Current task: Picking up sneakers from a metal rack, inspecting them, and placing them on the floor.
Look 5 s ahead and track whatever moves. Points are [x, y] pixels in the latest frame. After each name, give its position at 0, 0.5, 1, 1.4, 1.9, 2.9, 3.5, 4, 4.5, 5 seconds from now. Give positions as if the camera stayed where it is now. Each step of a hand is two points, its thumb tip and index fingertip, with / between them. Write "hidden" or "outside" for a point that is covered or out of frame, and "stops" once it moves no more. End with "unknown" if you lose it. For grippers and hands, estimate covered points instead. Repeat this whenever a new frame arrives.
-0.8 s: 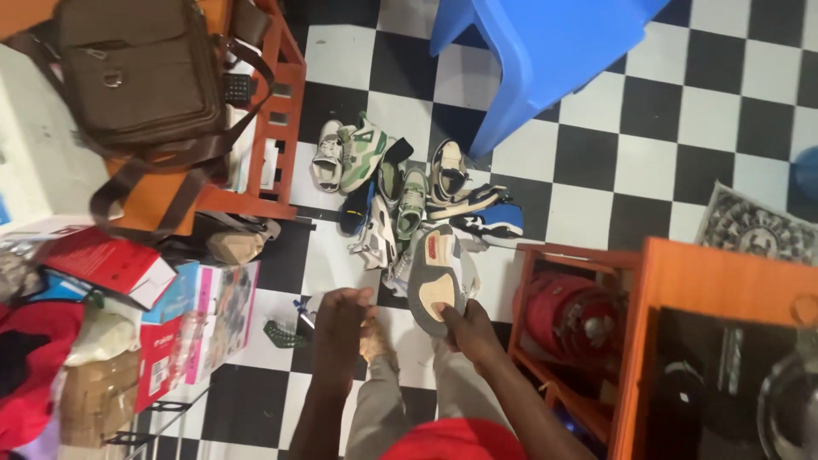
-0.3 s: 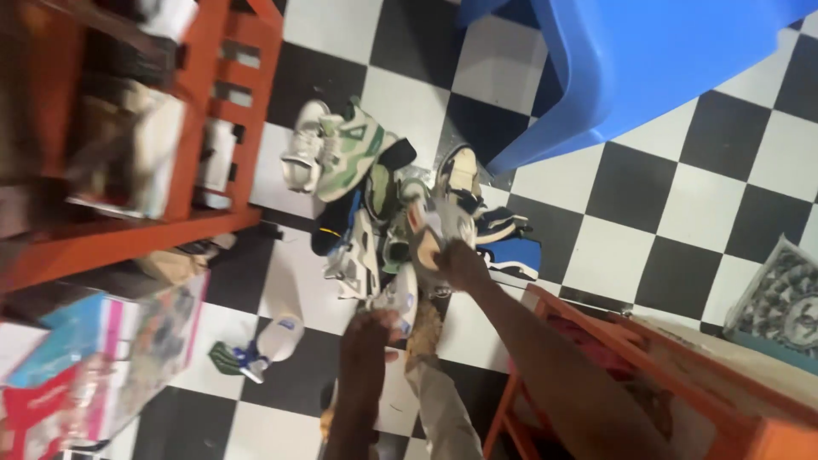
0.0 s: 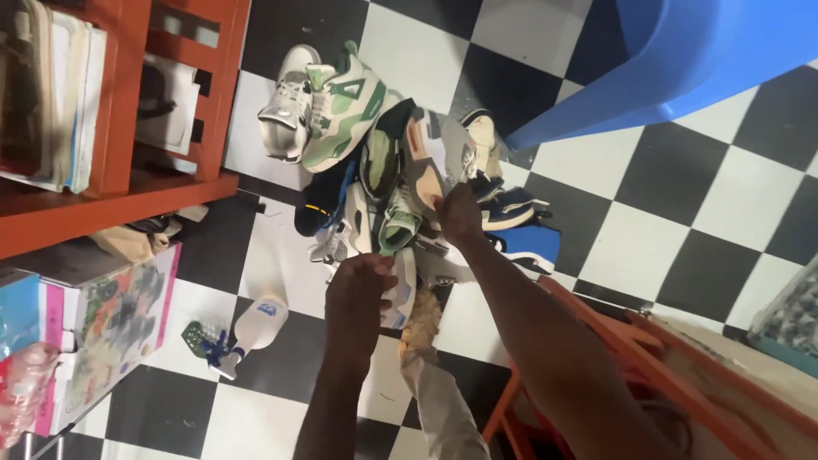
grey sneaker with grey and cream sole: [436, 160] [340, 210] stops
left hand: [382, 268]/[381, 260] [321, 359]/[335, 342] unknown
right hand: [435, 197]/[454, 192] [387, 292]/[399, 270] outside unknown

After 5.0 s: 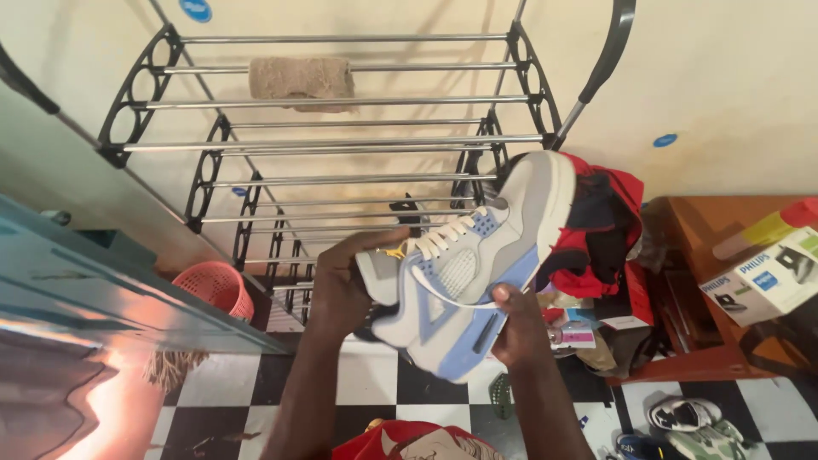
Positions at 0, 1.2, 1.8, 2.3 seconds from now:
grey and light blue sneaker with white laces: [470, 266] [482, 335] [539, 383] [680, 453]
left hand: [400, 265]/[403, 232] [332, 225]/[348, 225] [470, 367]/[490, 347] [624, 366]/[621, 376]
right hand: [502, 287]/[485, 255] [487, 363]/[489, 325] [549, 438]/[585, 406] outside

